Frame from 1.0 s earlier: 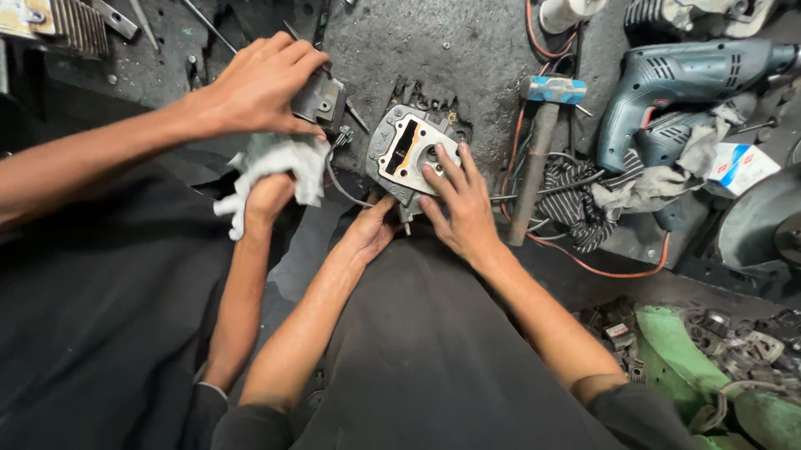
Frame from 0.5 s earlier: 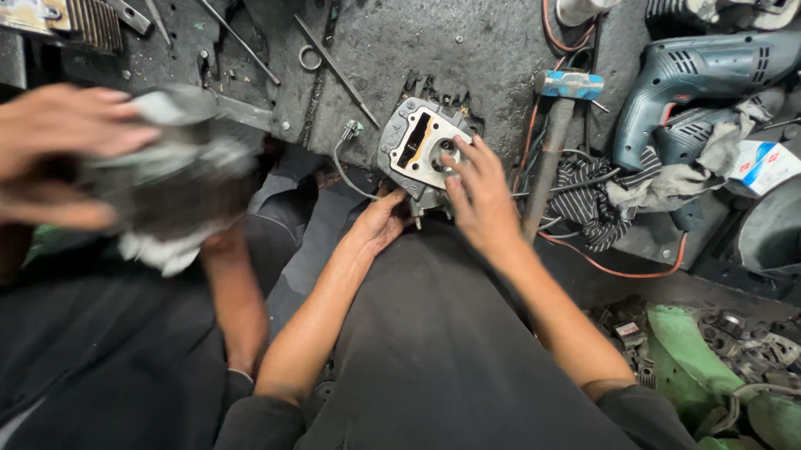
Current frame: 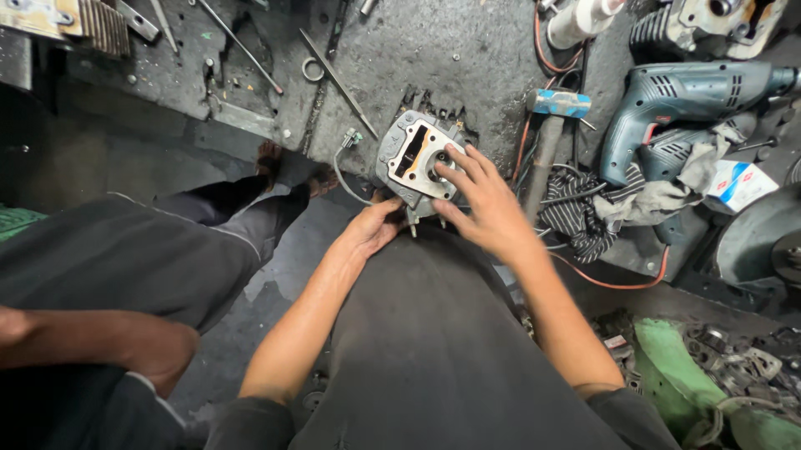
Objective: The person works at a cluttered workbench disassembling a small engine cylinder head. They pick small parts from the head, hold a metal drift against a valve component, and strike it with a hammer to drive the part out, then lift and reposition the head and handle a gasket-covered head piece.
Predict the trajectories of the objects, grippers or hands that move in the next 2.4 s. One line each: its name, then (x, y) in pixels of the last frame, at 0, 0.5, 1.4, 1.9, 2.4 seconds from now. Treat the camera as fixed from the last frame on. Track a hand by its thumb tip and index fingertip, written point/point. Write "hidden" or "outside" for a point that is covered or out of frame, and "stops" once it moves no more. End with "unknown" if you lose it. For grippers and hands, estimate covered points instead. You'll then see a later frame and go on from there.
right hand: (432, 211)/(433, 167) (444, 188)/(442, 173) (437, 180)/(448, 164) (430, 177)/(436, 168) (743, 96)/(796, 94)

